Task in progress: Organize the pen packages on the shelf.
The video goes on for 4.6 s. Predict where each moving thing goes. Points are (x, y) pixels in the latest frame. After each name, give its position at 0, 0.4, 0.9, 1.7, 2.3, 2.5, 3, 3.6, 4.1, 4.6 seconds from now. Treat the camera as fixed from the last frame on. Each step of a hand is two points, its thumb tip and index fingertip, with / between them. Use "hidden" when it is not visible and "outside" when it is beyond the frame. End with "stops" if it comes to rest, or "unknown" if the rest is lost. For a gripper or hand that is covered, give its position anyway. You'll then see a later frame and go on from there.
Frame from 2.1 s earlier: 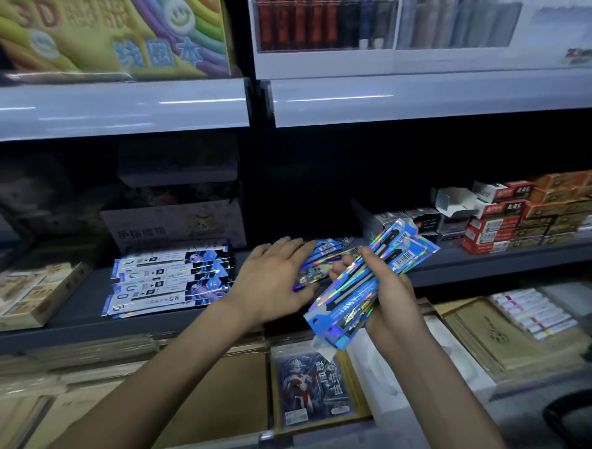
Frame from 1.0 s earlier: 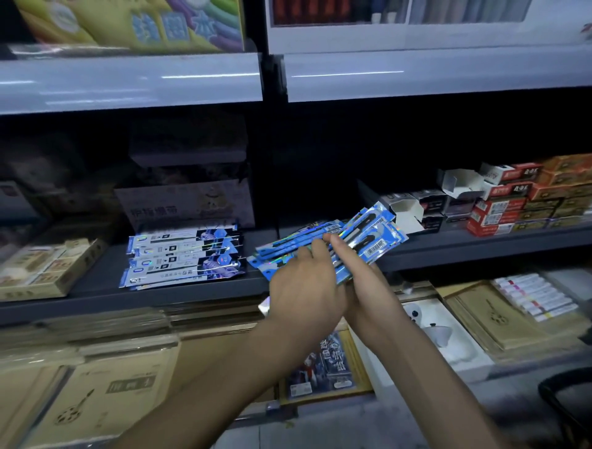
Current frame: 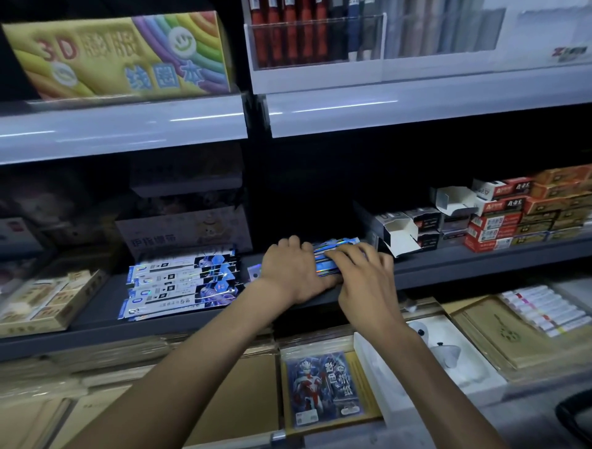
bundle of blue holographic pen packages: (319, 257) (323, 263) (328, 280) (312, 300) (316, 326) (272, 373) (215, 408) (181, 425) outside outside
left hand: (342, 272)/(302, 251) (342, 293)/(305, 258) (302, 308)/(309, 284) (299, 321)/(310, 274) (283, 313)/(258, 261) (285, 359)/(301, 360) (231, 365)/(253, 380) (202, 394)/(197, 398) outside outside
right hand: (352, 286)/(333, 256) (355, 292)/(332, 262) (383, 300)/(354, 262) (303, 309)/(318, 283) (286, 344)/(287, 343) (243, 395)/(243, 407) (210, 427)/(200, 424) (251, 370)/(227, 394) outside outside

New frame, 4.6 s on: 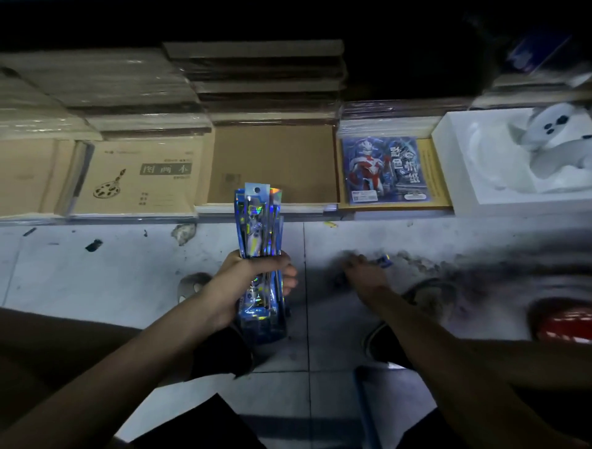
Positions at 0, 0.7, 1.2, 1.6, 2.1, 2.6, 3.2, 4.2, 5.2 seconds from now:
bundle of blue holographic pen packages: (260, 262) (282, 235) (338, 212) (538, 13) hidden hidden outside outside outside
single blue holographic pen package: (370, 265) (336, 249) hidden hidden hidden hidden hidden hidden hidden
left hand: (289, 264)/(290, 263) (331, 229)/(309, 237) (443, 179)/(410, 193) outside unknown
right hand: (359, 276)/(351, 266) (342, 237)/(335, 235) (396, 223)/(357, 206) unknown

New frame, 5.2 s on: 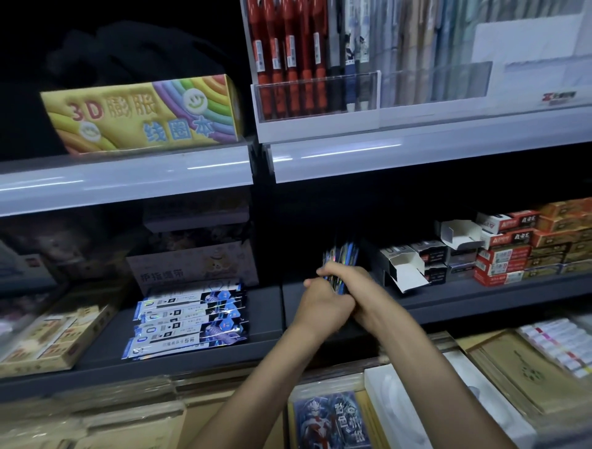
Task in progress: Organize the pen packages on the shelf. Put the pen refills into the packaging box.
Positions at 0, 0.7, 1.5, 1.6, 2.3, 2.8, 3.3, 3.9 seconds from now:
bundle of blue holographic pen packages: (340, 270) (309, 279) (335, 286) stops
holographic refill packaging box: (457, 233) (457, 233) (457, 233) (457, 233) (457, 233) (457, 233) (473, 240) (490, 244)
left hand: (350, 301)/(348, 297) (310, 317)/(312, 307) (334, 305)/(332, 290) (331, 306)/(331, 291) (327, 315)/(332, 307) (421, 286)/(423, 277) (427, 285)/(436, 283) (442, 291)/(440, 268)
right hand: (311, 272)/(314, 277) (318, 299)/(322, 278) (328, 287)/(347, 282) (322, 287)/(344, 281) (397, 302)/(382, 296) (476, 262)/(470, 226) (519, 261)/(521, 282) (553, 294)/(589, 287)

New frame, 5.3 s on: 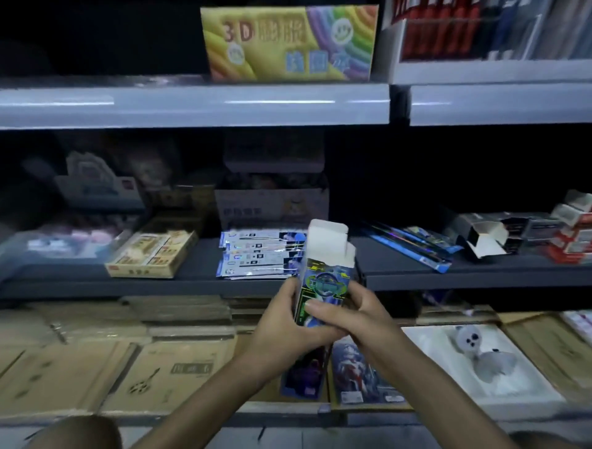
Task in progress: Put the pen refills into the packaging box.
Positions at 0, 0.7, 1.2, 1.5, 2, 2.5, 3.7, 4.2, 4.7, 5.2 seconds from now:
holographic refill packaging box: (317, 319) (364, 297) (368, 308) (362, 309) (360, 316) (357, 319) (315, 311) (323, 306) stops
bunch of white and blue refill packets: (262, 254) (262, 254) (276, 258) (275, 264) (272, 265) (269, 258) (239, 349) outside outside outside
white and blue refill packet: hidden (218, 292) (236, 442) (236, 442) (236, 442) (236, 442) (236, 442) (236, 442) hidden hidden
left hand: (339, 331)/(326, 291) (313, 282)/(291, 230) (312, 287)/(293, 244) (303, 292)/(288, 241) (277, 273)/(290, 261) (270, 246)/(278, 245) (252, 317)/(260, 302) (230, 448)/(242, 432) unknown
right hand: (304, 306)/(309, 282) (355, 266)/(352, 259) (355, 273)/(355, 268) (349, 277)/(348, 271) (347, 283)/(346, 277) (343, 288)/(342, 282) (316, 277)/(298, 272) (321, 277)/(302, 274) unknown

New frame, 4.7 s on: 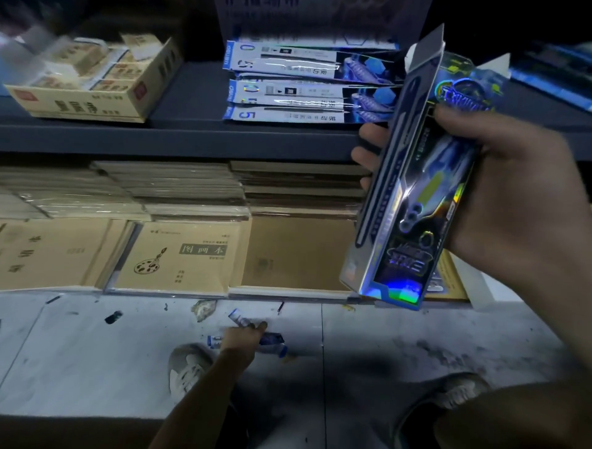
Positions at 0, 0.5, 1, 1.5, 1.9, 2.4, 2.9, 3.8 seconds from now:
holographic refill packaging box: (418, 180) (419, 177) (415, 175) (440, 189) (452, 188) (455, 187) (455, 187) (519, 185)
bunch of white and blue refill packets: (252, 331) (257, 333) (284, 314) (288, 199) (313, 77) (303, 78) (310, 89) (341, 66)

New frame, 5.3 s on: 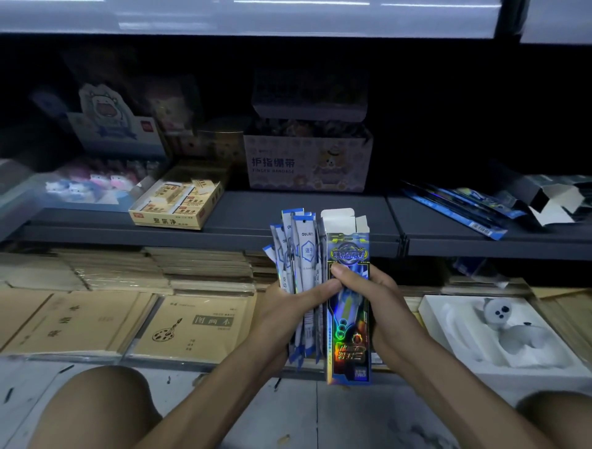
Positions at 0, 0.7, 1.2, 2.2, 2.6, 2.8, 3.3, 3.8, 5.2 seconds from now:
holographic refill packaging box: (348, 305) (349, 306) (334, 323) (317, 340) (315, 328) (310, 325) (316, 314) (326, 308) (337, 319)
bunch of white and blue refill packets: (298, 282) (303, 285) (296, 303) (284, 312) (291, 303) (286, 299) (289, 302) (291, 302) (302, 314)
white and blue refill packet: hidden hidden hidden (343, 226) (365, 238) (393, 228) (383, 249) (371, 267) hidden
left hand: (340, 288)/(331, 271) (342, 313)/(337, 283) (337, 334)/(305, 287) (322, 353)/(297, 307) (314, 344)/(298, 314) (308, 338)/(291, 311) (310, 335)/(291, 301) (313, 337)/(296, 304) (319, 349)/(302, 312)
right hand: (332, 269)/(329, 266) (335, 287)/(337, 265) (353, 255)/(348, 248) (399, 165)/(396, 175) (401, 195)/(447, 203) (426, 200)/(475, 193) (398, 229)/(438, 215) (360, 267)/(370, 241) (324, 277)/(325, 285)

